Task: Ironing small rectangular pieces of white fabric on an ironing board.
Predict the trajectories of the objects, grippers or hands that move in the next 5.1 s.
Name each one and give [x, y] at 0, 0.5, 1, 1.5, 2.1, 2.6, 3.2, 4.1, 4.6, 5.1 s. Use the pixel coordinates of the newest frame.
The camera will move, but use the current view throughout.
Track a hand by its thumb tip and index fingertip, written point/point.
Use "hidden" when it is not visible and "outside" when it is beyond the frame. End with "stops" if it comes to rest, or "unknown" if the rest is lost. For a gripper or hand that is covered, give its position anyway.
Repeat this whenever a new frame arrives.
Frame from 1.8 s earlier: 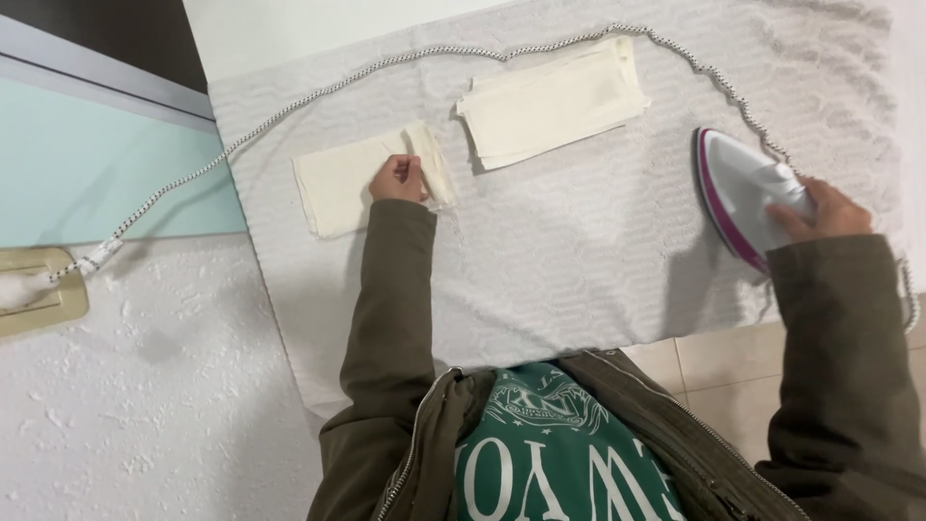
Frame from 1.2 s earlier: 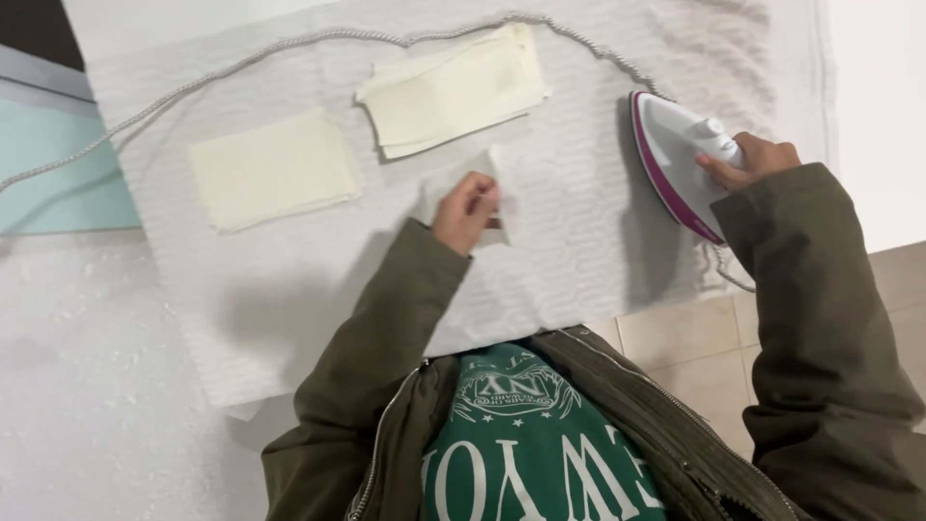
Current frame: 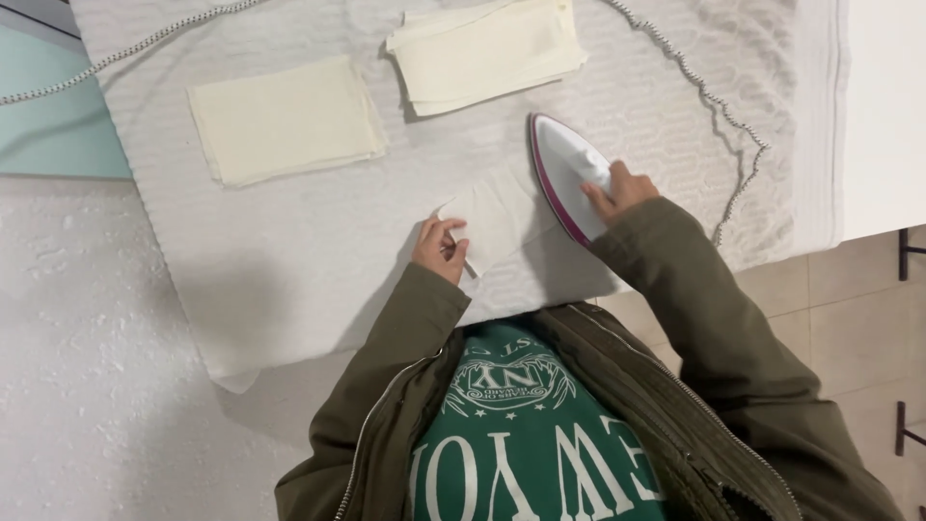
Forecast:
white and magenta iron: [573, 177] [564, 177] [519, 203] [481, 227] [471, 228] [474, 210] [509, 189] [583, 157] [627, 130] [627, 130]
small white fabric rectangle: [499, 214] [499, 216] [506, 200] [486, 188] [486, 188] [486, 188] [486, 188] [486, 188] [492, 209] [476, 238]
left hand: [466, 243]/[462, 230] [472, 252]/[455, 209] [472, 251]/[446, 206] [396, 233]/[388, 207] [394, 236]/[392, 213] [411, 241]/[411, 223] [472, 241]/[445, 197] [451, 222]/[425, 191] [454, 219]/[446, 213] [431, 225]/[418, 190]
right hand: [584, 187]/[607, 190] [577, 190]/[598, 191] [530, 217]/[554, 208] [494, 244]/[518, 237] [481, 242]/[507, 235] [488, 222]/[514, 217] [518, 197]/[546, 196] [593, 159]/[620, 161] [492, 189]/[462, 168] [549, 221]/[544, 209]

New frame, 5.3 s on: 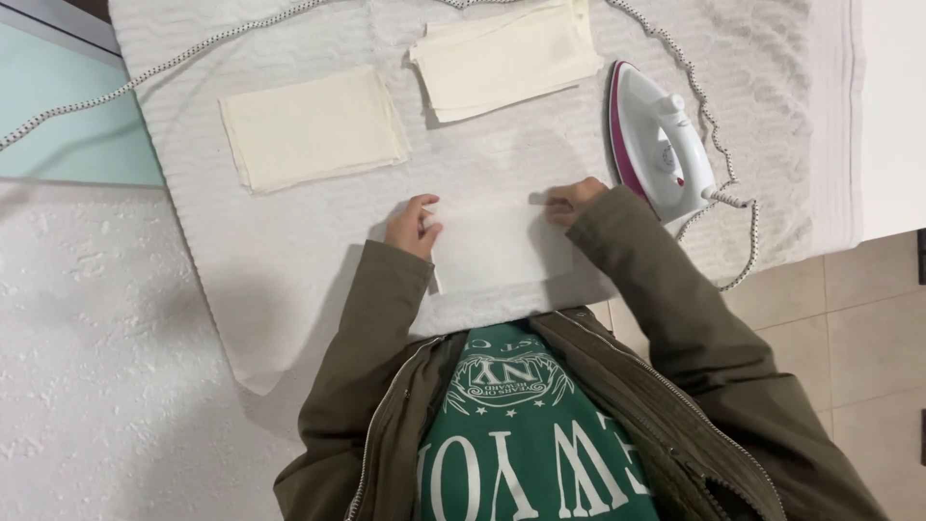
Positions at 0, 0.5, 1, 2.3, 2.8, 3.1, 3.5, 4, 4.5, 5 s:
white and magenta iron: [657, 140] [657, 140] [657, 140] [631, 155] [621, 195] [612, 191] [599, 189] [578, 184] [560, 184] [544, 182]
small white fabric rectangle: [495, 247] [490, 234] [474, 238] [490, 237] stops
left hand: [444, 230]/[439, 201] [431, 215]/[430, 197] [533, 207]/[532, 201] [522, 210]/[541, 198] [522, 208]/[540, 197] [500, 212]/[510, 200] [486, 219]/[504, 200] [469, 227]/[486, 199] [443, 228]/[458, 206] [425, 218]/[423, 208]
right hand: [552, 218]/[548, 209] [556, 193]/[557, 184] [553, 201]/[551, 193] [634, 159]/[662, 137] [615, 220]/[642, 194] [609, 216]/[633, 187] [595, 215]/[617, 182] [577, 212]/[596, 177] [559, 211]/[581, 177] [543, 211]/[569, 181]

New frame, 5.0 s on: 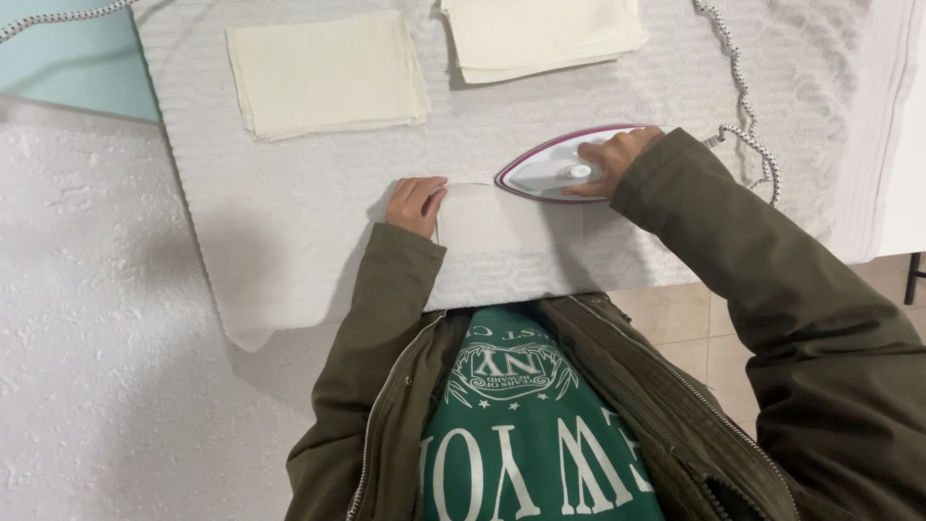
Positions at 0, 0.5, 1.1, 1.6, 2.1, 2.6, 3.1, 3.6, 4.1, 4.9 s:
white and magenta iron: [570, 165] [561, 163] [531, 167] [491, 173] [469, 175] [470, 172] [517, 172] [582, 174] [633, 190] [536, 195]
small white fabric rectangle: [509, 220] [509, 220] [509, 220] [509, 220] [509, 220] [509, 220] [509, 220] [509, 220] [496, 228] [565, 220]
left hand: [441, 191]/[441, 181] [428, 198]/[438, 183] [423, 201]/[434, 181] [394, 206]/[396, 171] [387, 214]/[374, 168] [386, 215]/[374, 171] [446, 222]/[438, 186] [442, 217]/[438, 192] [431, 203]/[418, 196] [477, 205]/[470, 200]
right hand: [565, 195]/[593, 166] [557, 192]/[583, 159] [525, 196]/[555, 164] [486, 196]/[514, 168] [462, 190]/[490, 164] [461, 187]/[492, 164] [511, 186]/[544, 165] [573, 180]/[604, 164] [638, 195]/[659, 189] [545, 195]/[563, 194]

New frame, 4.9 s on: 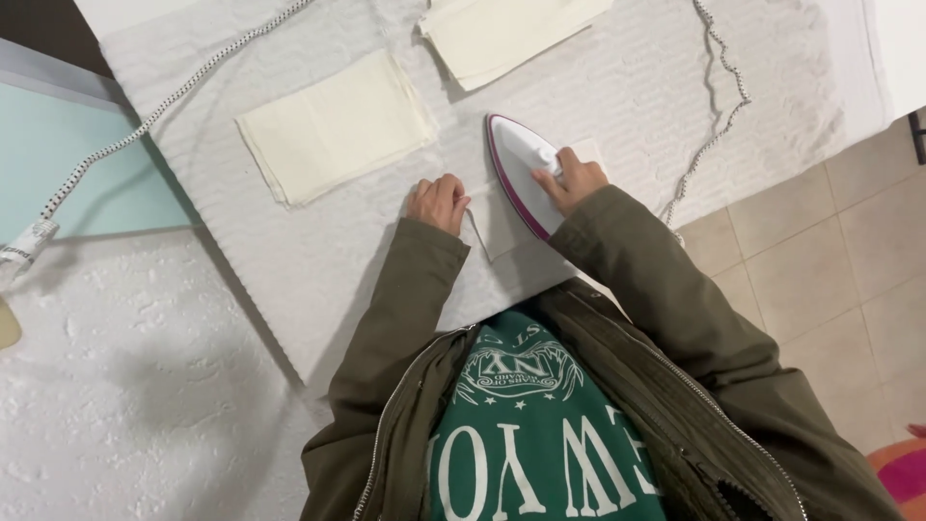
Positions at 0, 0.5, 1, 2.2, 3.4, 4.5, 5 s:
white and magenta iron: [528, 174] [498, 197] [494, 205] [481, 193] [545, 176] [591, 162] [598, 155]
small white fabric rectangle: [535, 200] [564, 184] stops
left hand: [468, 200]/[459, 197] [455, 198]/[451, 182] [429, 202]/[431, 188] [423, 203]/[427, 189] [500, 235]/[479, 189] stops
right hand: [536, 172]/[557, 165] [503, 198]/[524, 191] [499, 208]/[522, 201] [485, 193]/[510, 191] [550, 174]/[573, 176] [599, 148]/[624, 150] [607, 140]/[627, 148]

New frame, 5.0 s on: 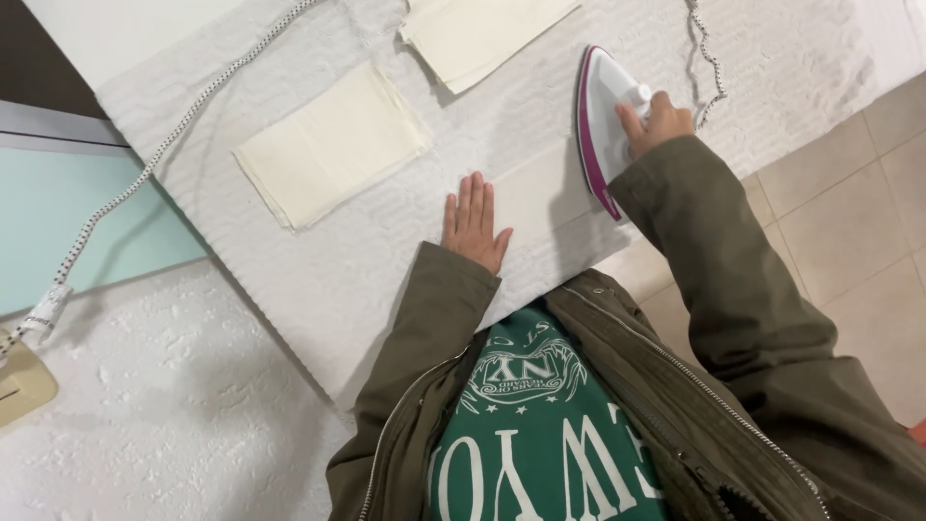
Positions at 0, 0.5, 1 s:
white and magenta iron: [613, 127] [628, 140] [595, 155]
right hand: [620, 111]/[646, 115] [634, 121]/[661, 127] [600, 142]/[623, 143]

